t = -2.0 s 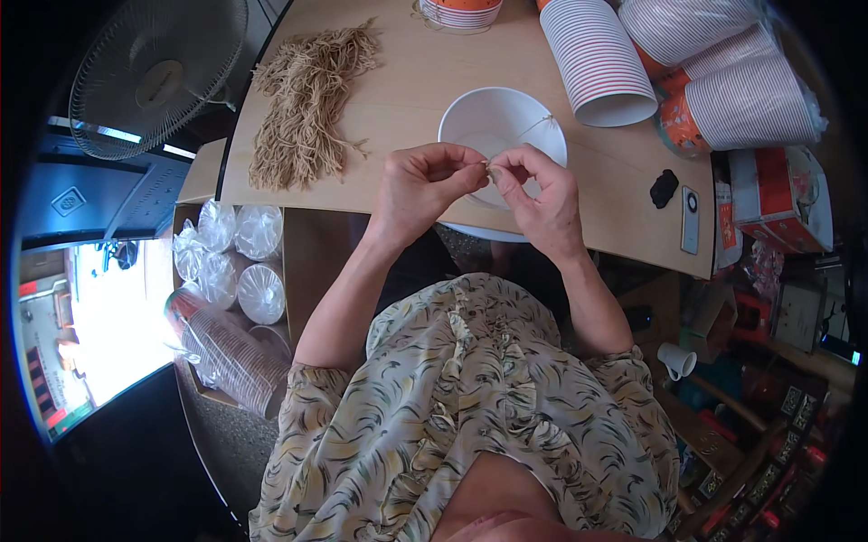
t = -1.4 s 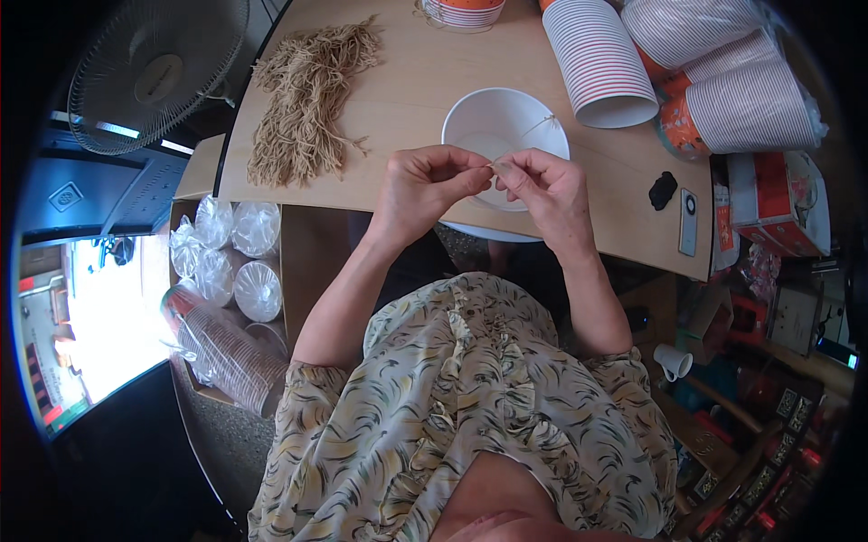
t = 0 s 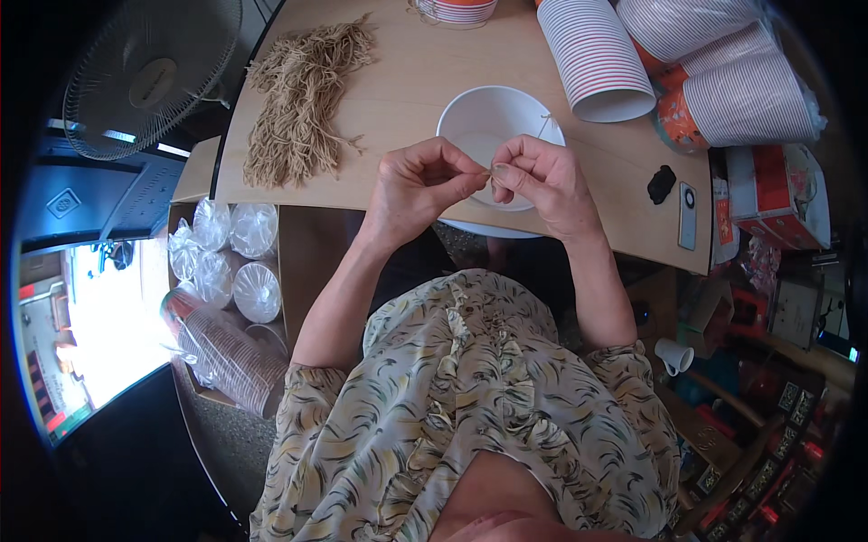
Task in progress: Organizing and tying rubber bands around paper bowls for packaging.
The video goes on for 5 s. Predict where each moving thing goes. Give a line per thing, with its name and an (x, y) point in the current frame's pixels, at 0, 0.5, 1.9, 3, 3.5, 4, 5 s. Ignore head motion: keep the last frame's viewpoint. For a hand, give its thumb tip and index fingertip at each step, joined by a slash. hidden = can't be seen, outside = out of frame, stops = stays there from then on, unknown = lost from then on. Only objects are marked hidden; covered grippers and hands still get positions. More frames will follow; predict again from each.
orange paper bowl with white inside: (499, 135) (499, 135) (499, 135) (499, 135) (499, 135) (499, 135) (544, 135)
piece of tan twine: (490, 172) (489, 171) (494, 169) (491, 172) (493, 168) (502, 182) (558, 195)
left hand: (479, 179)/(476, 174) (480, 179)/(474, 172) (480, 182)/(483, 144) (483, 177)/(476, 137) (475, 174)/(480, 132) (487, 185)/(488, 176) (497, 185)/(519, 177)
right hand: (499, 167)/(494, 170) (498, 160)/(493, 164) (506, 164)/(502, 167) (503, 167)/(494, 162) (504, 161)/(502, 164) (510, 183)/(516, 180) (597, 209)/(596, 199)

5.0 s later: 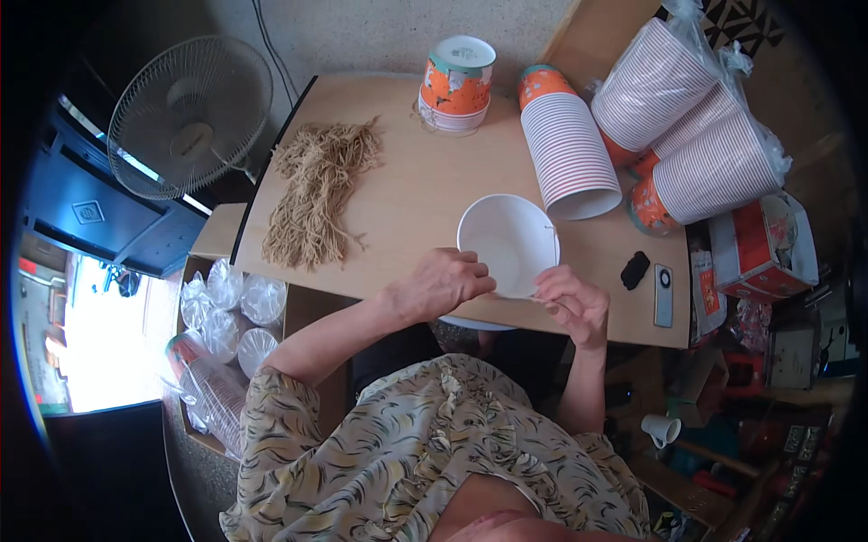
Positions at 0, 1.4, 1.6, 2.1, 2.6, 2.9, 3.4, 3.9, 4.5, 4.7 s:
orange paper bowl with white inside: (507, 245) (466, 71) (468, 71) (461, 80) (461, 80) (461, 80) (461, 80) (461, 80) (461, 80) hidden
orange paper bowl with white inside: hidden hidden hidden (594, 201) (593, 204) (590, 203) (594, 207) (580, 266) (498, 255) (496, 262)
left hand: (473, 286)/(492, 279) (425, 53)/(395, 43) (464, 68)/(463, 54) (580, 174)/(591, 160) (584, 186)/(593, 172) (585, 185)/(590, 174) (580, 184)/(584, 175) (522, 205)/(520, 198) (438, 245)/(444, 232) (444, 239)/(450, 228)
right hand: (554, 304)/(553, 296) (543, 304)/(543, 300) (542, 304)/(543, 300) (564, 244)/(559, 238) (591, 182)/(575, 186) (588, 179)/(585, 182) (602, 186)/(596, 196) (543, 278)/(550, 279) (496, 300)/(545, 246) (513, 283)/(535, 248)

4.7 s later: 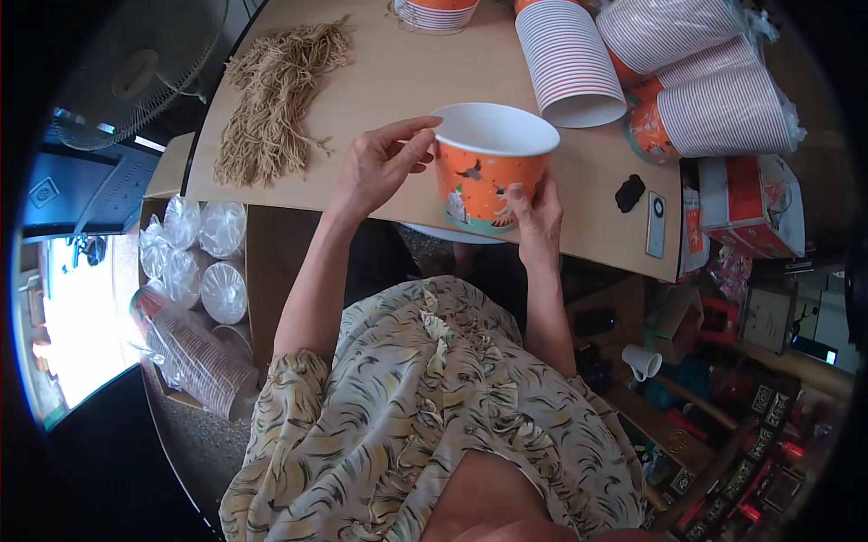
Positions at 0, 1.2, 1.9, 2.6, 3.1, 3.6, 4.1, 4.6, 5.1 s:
orange paper bowl with white inside: (494, 163) (475, 154) (457, 155) (455, 160) (458, 161) (462, 162) (462, 131) (453, 126) (453, 126)
left hand: (429, 135)/(436, 124) (439, 108)/(448, 78) (435, 126)/(443, 112) (441, 119)/(446, 111) (444, 122)/(450, 113) (445, 123)/(446, 120) (396, 75)/(428, 80) (306, 140)/(310, 132) (313, 169)/(315, 164)
right hand: (512, 188)/(532, 153) (488, 198)/(527, 133) (449, 221)/(520, 130) (448, 228)/(517, 140) (448, 232)/(521, 147) (452, 233)/(526, 149) (446, 188)/(502, 139) (473, 204)/(494, 175) (473, 204)/(480, 186)

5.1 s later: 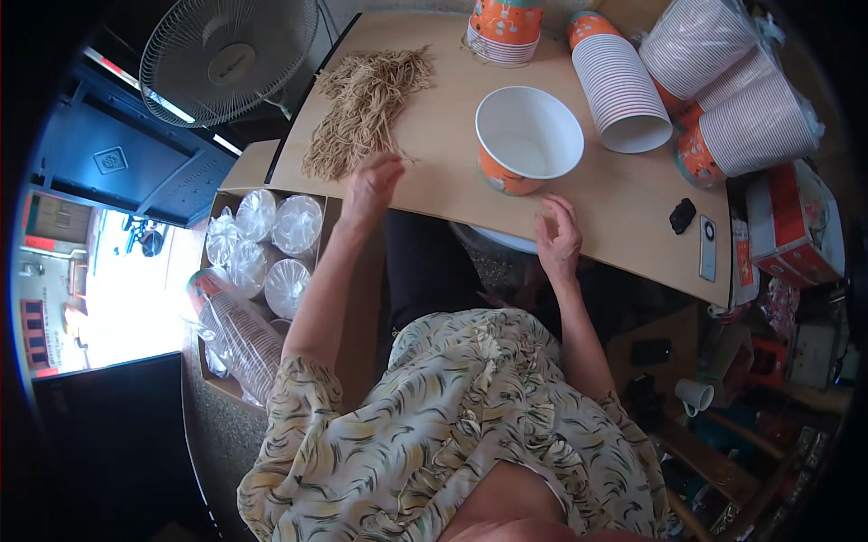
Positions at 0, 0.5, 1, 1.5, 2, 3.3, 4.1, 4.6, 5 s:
piece of tan twine: (399, 152) (474, 205) (538, 259) (535, 251) (533, 258) (557, 180) (555, 184) (550, 184) (540, 192)
left hand: (399, 173)/(400, 169) (507, 244)/(510, 246) (529, 248)/(532, 246) (527, 240)/(527, 261) (525, 249)/(518, 260) (537, 177)/(553, 150) (539, 180)/(557, 154) (541, 189)/(559, 164) (536, 199)/(565, 177)
right hand: (542, 218)/(548, 201) (528, 225)/(500, 227) (542, 269)/(535, 274) (546, 256)/(547, 251) (540, 266)/(541, 264) (558, 193)/(567, 192) (553, 200)/(560, 202) (552, 197)/(556, 197) (546, 202)/(554, 198)

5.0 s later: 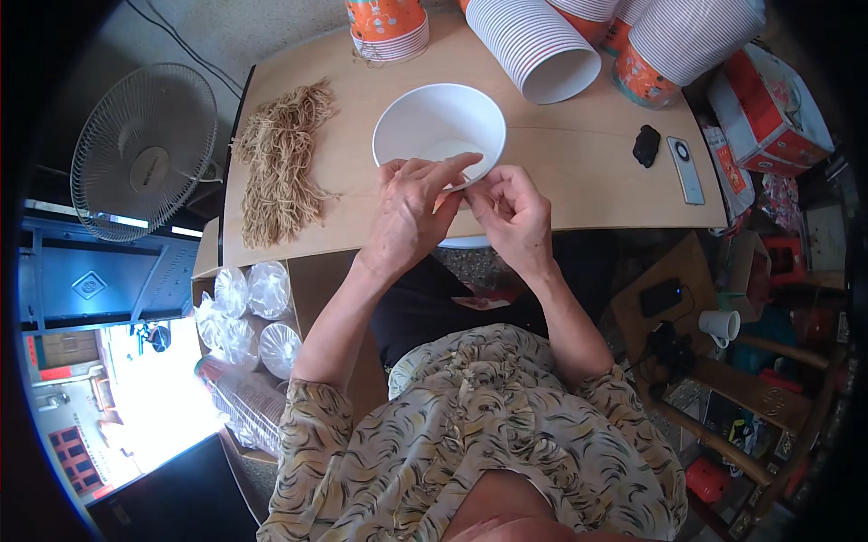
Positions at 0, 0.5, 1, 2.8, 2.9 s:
orange paper bowl with white inside: (439, 141) (440, 137) (438, 136) (397, 132) (397, 132)
piece of tan twine: (464, 184) (482, 177) (477, 175) (514, 149) (515, 149)
left hand: (459, 196)/(480, 160) (465, 190)/(479, 138) (455, 190)/(463, 124) (508, 136)/(503, 163) (508, 137)/(503, 163)
right hand: (474, 192)/(482, 184) (486, 182)/(492, 159) (488, 166)/(490, 168) (522, 164)/(527, 149) (524, 161)/(529, 147)

